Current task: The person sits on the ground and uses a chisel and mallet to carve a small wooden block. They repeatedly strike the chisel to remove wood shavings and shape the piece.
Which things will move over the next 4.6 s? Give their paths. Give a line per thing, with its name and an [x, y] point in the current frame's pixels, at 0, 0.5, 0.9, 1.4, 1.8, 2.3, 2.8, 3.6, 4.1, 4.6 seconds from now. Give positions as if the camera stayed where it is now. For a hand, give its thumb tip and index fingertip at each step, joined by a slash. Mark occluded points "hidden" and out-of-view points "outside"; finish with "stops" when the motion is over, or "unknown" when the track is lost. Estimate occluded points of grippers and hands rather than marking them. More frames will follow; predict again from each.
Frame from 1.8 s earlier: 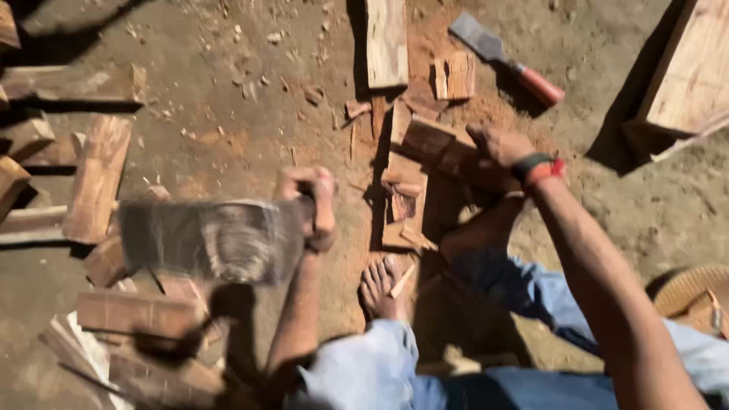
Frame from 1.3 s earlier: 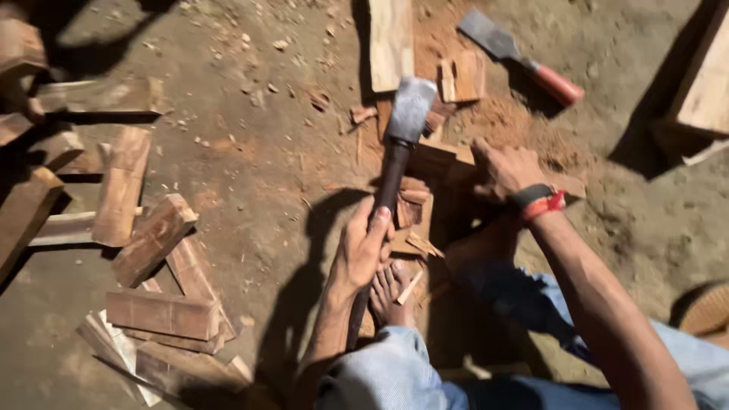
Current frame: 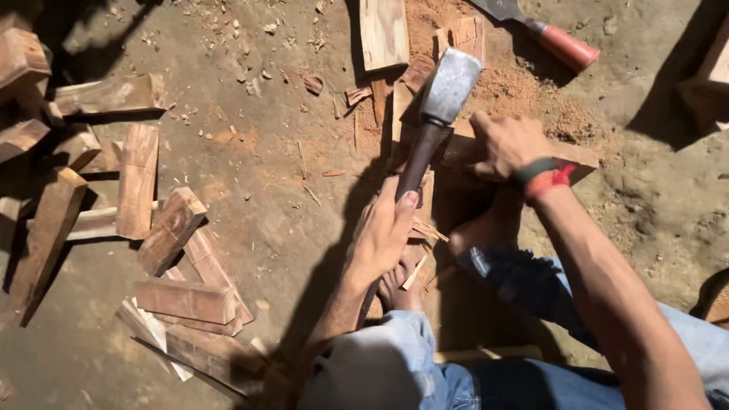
adze with dark handle: [424, 154] [418, 148] [416, 155] [410, 151] [413, 143] [405, 148] [404, 150] [437, 89] [424, 91] [428, 119]
left hand: [416, 188]/[413, 176] [411, 184]/[412, 177] [412, 186]/[420, 175] [405, 183]/[416, 180] [402, 191]/[405, 202] [398, 185]/[405, 191] [396, 182]/[402, 192] [386, 216]/[390, 187] [385, 202]/[393, 189] [399, 210]/[396, 195]

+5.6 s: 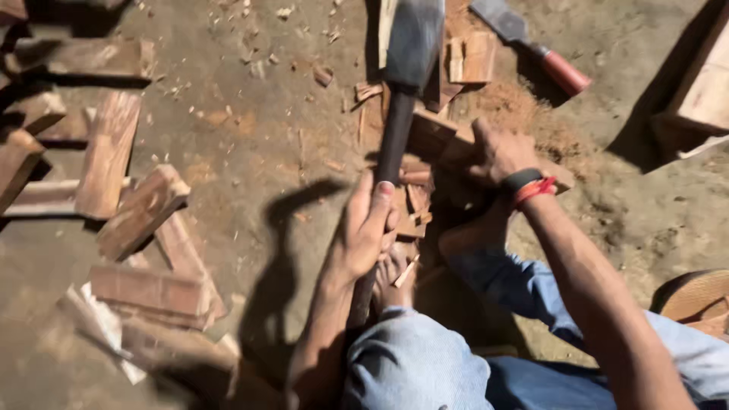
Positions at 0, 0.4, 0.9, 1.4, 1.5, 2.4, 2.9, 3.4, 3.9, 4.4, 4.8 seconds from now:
adze with dark handle: [398, 123] [412, 145] [424, 139] [415, 141] [407, 105] [427, 158] [425, 160] [432, 167] [426, 166] [384, 173] [389, 174]
left hand: [385, 188]/[398, 183] [413, 179]/[416, 182] [421, 179]/[424, 182] [417, 176]/[420, 180] [397, 175]/[406, 176] [425, 178]/[423, 174] [422, 181]/[420, 180] [434, 175]/[419, 160] [426, 188]/[417, 176] [382, 202]/[383, 206] [387, 209]/[387, 212]
right hand: [472, 169]/[483, 128] [470, 173]/[482, 133] [468, 172]/[478, 129] [466, 170]/[478, 128] [466, 172]/[479, 124] [470, 169]/[483, 125] [469, 169]/[480, 120] [469, 173]/[480, 123] [467, 175]/[477, 123] [456, 152]/[461, 108] [494, 82]/[494, 78]

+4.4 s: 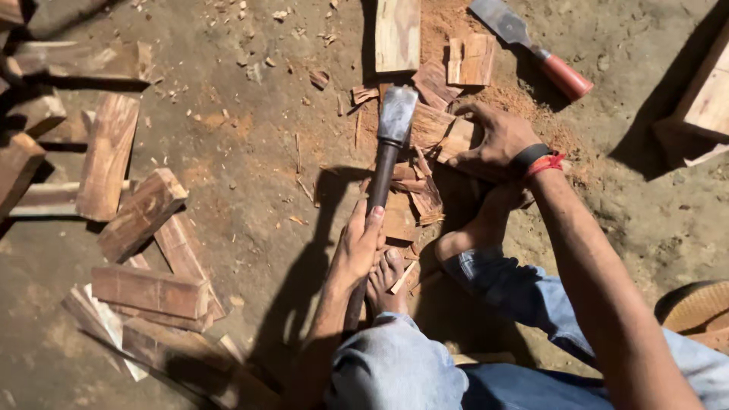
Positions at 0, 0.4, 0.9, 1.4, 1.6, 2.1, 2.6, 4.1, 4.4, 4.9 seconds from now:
adze with dark handle: [383, 177] [388, 177] [386, 164] [416, 156] [419, 116] [402, 119] [408, 127] [348, 216] stops
notched wooden block: [481, 143] [487, 150] [493, 152] [488, 160] [488, 161] [487, 157] [489, 158] [482, 151] [486, 165] [476, 166]
left hand: [381, 207]/[381, 210] [386, 213]/[386, 216] [386, 198]/[391, 199] [411, 189]/[410, 194] [401, 196]/[400, 196] [388, 196]/[391, 194] [393, 196]/[393, 196] [359, 260]/[338, 234] [360, 255]/[340, 232] [362, 252]/[341, 231]
right hand: [457, 155]/[463, 110] [496, 84]/[497, 80] [472, 163]/[487, 124] [469, 175]/[485, 136] [469, 177]/[484, 130] [467, 175]/[482, 123] [466, 177]/[483, 127] [456, 167]/[470, 125] [478, 174]/[454, 150] [556, 64]/[574, 39]

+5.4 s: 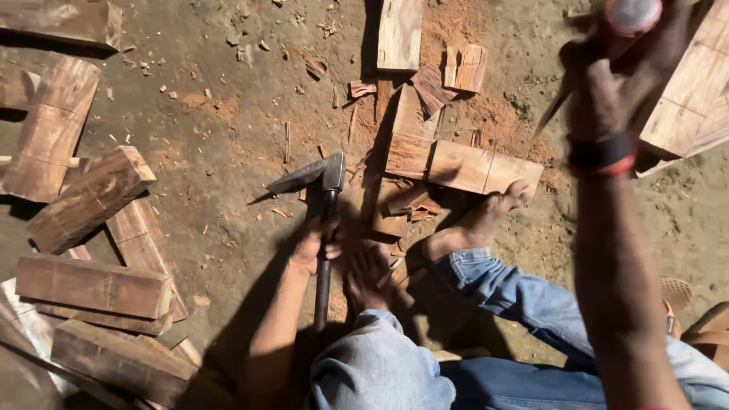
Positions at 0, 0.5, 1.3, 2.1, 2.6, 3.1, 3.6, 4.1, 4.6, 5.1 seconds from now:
adze with dark handle: [327, 211] [323, 222] [314, 213] [344, 197] [334, 212] [375, 161] [333, 233] [328, 241] [345, 196] [423, 139]
chisel with red handle: [609, 40] [442, 118] [450, 123] [454, 112] [456, 114] [506, 88] [524, 89] stops
left hand: [334, 220]/[336, 218] [347, 248]/[336, 232] [354, 246]/[335, 231] [360, 225]/[352, 210] [356, 241]/[338, 229] [372, 205]/[363, 200] [346, 263]/[325, 242] [340, 280]/[321, 260] [345, 246]/[339, 222] [412, 198]/[412, 199]
right hand: [560, 56]/[607, 1] [416, 133]/[422, 117] [432, 123]/[437, 109] [453, 96]/[470, 79] [424, 107]/[440, 107] [520, 61]/[525, 59] [449, 163]/[459, 120] [470, 181]/[463, 151] [458, 181]/[463, 137] [459, 180]/[463, 137]

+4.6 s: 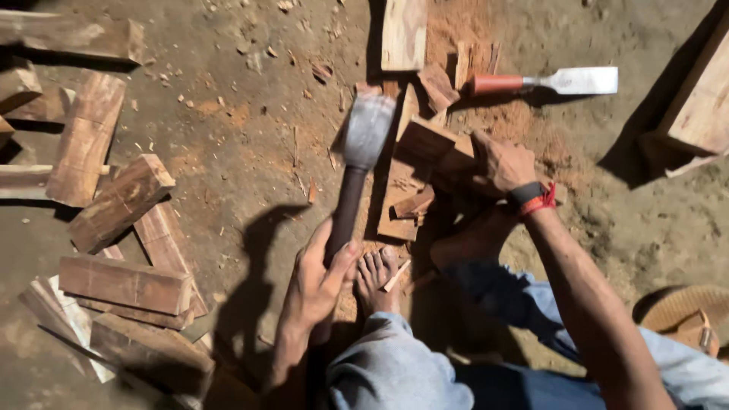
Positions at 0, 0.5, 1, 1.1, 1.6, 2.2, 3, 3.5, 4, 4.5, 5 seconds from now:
adze with dark handle: [350, 199] [426, 141] [411, 130] [413, 124] [438, 135] [430, 169] [438, 124] [438, 136] [432, 152] [434, 162] [433, 161]
left hand: [349, 250]/[344, 225] [414, 202]/[417, 203] [402, 200]/[401, 200] [405, 201]/[402, 197] [426, 205]/[427, 203] [426, 199]/[427, 192] [424, 199]/[424, 203] [424, 198]/[426, 198] [422, 201]/[418, 198] [426, 203]/[427, 189] [424, 202]/[428, 191]

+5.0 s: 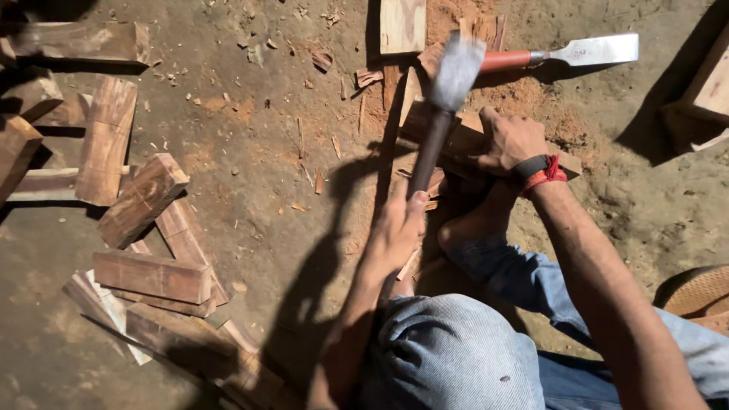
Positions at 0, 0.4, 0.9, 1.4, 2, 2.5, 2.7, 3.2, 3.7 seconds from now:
adze with dark handle: [432, 146] [433, 127] [431, 138] [431, 153] [406, 179] [392, 171] [415, 139] [410, 115] [453, 104]
notched wooden block: [489, 141] [489, 141] [489, 140] [488, 141] [503, 130] [505, 146] [504, 156] stops
left hand: [423, 189]/[429, 177] [423, 189]/[425, 187] [421, 189]/[421, 188] [422, 198]/[421, 201] [396, 220]/[398, 225] [389, 206]/[393, 209] [402, 198]/[403, 202] [396, 188]/[401, 180] [426, 198]/[435, 180]
right hand: [478, 159]/[489, 117] [478, 162]/[489, 122] [479, 159]/[490, 116] [477, 158]/[487, 117] [479, 144]/[489, 97] [490, 155]/[497, 122] [487, 165]/[498, 126] [485, 167]/[495, 127] [487, 163]/[501, 128]

